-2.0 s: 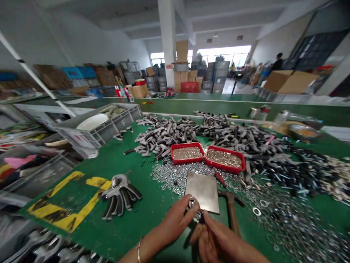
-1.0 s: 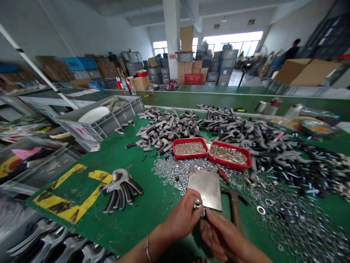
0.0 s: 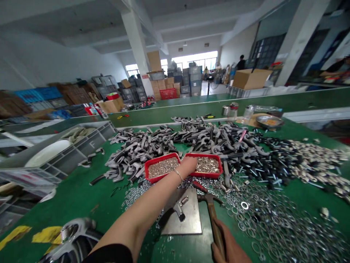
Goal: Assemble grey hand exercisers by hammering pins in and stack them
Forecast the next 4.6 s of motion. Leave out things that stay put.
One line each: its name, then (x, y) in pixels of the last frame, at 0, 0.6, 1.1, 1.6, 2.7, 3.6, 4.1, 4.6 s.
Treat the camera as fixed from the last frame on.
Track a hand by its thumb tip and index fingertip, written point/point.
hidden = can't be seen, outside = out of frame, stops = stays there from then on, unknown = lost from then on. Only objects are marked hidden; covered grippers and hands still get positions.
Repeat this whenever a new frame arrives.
wooden-handled claw hammer: (215, 223) (217, 222) (216, 210) (197, 203) (206, 204) stops
grey exerciser body with metal fitting: (178, 209) (178, 209) (178, 208) (178, 209) hidden hidden outside outside
grey and black exerciser handle: hidden hidden hidden hidden (191, 136) (158, 210) (168, 248) (176, 249)
left hand: (200, 166)/(198, 161) (189, 176)/(190, 178) (174, 198)/(175, 201) (183, 220)/(170, 190) (198, 142)/(197, 139) (145, 225)/(153, 211) (159, 241)/(164, 248) (171, 248)/(171, 255)
right hand: (217, 241)/(215, 219) (218, 230)/(216, 228) (215, 225)/(216, 229) (200, 216)/(204, 220) unknown

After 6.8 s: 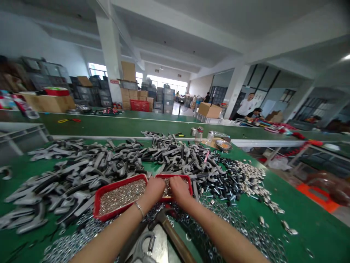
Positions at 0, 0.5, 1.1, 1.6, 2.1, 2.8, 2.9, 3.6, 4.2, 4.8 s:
wooden-handled claw hammer: (173, 237) (181, 236) (174, 220) (172, 215) (179, 217) outside outside (201, 253) (200, 248) (200, 248)
grey exerciser body with metal fitting: (137, 252) (137, 252) (137, 252) (137, 252) (147, 261) (150, 261) (150, 261) outside (136, 257) (138, 251)
grey and black exerciser handle: (148, 247) (148, 247) (148, 247) (148, 247) (148, 234) (148, 236) (148, 236) (155, 259) (157, 254) (156, 256)
small red-handled tool: (176, 204) (176, 204) (176, 204) (176, 204) (176, 204) (176, 204) (176, 204) (176, 204) (180, 198) (160, 219)
right hand: (169, 184)/(170, 179) (169, 228)/(167, 230) (158, 223)/(160, 227) (160, 227)/(159, 227) (175, 230)/(174, 225) outside outside (188, 227)/(191, 233) (168, 209)/(172, 208) (145, 229)/(148, 229)

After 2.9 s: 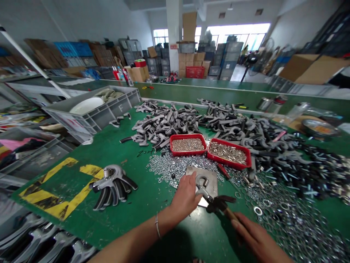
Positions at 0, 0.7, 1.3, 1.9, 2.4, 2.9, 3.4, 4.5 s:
wooden-handled claw hammer: (230, 214) (246, 213) (246, 210) stops
grey exerciser body with metal fitting: (205, 193) (196, 194) (193, 186) (193, 185) (194, 187) stops
grey and black exerciser handle: (199, 180) (204, 195) (205, 193) (204, 194) (205, 196) (206, 193) (206, 193) (207, 198)
small red-handled tool: (223, 171) (223, 171) (232, 165) (210, 173) (221, 166) (228, 184) stops
left hand: (201, 195)/(197, 174) (201, 185)/(197, 171) (196, 192)/(196, 179) (196, 191)/(194, 180) (197, 184)/(197, 173) (182, 144)/(181, 144) (182, 143)/(183, 144) (197, 186)/(201, 184)
right hand: (234, 222)/(229, 226) (239, 190)/(240, 196) (224, 168)/(226, 169) (202, 173)/(203, 175) (219, 170)/(221, 172) (198, 146)/(200, 147) (196, 142)/(198, 142) (203, 184)/(201, 185)

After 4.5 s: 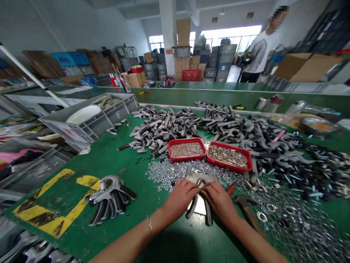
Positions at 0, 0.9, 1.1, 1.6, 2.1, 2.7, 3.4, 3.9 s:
wooden-handled claw hammer: (250, 217) (251, 213) (233, 211) (217, 198) (234, 207) (233, 209) (234, 200) (221, 180)
left hand: (197, 194)/(201, 190) (184, 152)/(183, 148) (180, 148)/(182, 148) (181, 178)/(187, 178) (199, 177)/(200, 178) (200, 175)/(198, 179) (198, 179)/(198, 177) (194, 191)/(192, 188)
right hand: (203, 191)/(201, 192) (254, 230)/(255, 230) (238, 225)/(233, 216) (225, 210)/(221, 204) (236, 216)/(232, 213) (234, 215)/(232, 224) (238, 210)/(230, 200) (221, 187)/(216, 184)

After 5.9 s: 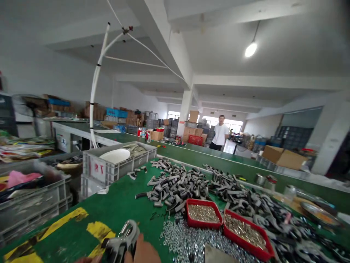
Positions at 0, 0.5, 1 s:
stack of grey hand exercisers: (121, 245) (128, 236) outside
right hand: (130, 251)/(138, 235) (134, 239)/(139, 242) (166, 244)/(154, 243)

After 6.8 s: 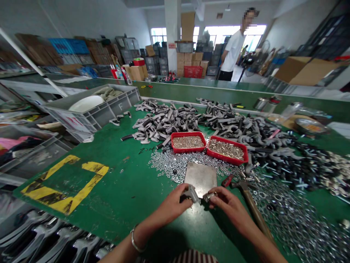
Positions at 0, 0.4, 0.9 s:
grey exerciser body: (191, 194) (195, 191) (206, 219)
small metal fitting: (208, 197) (210, 194) (210, 207)
left hand: (194, 202)/(196, 191) (195, 197)/(195, 183) (213, 222)/(213, 216)

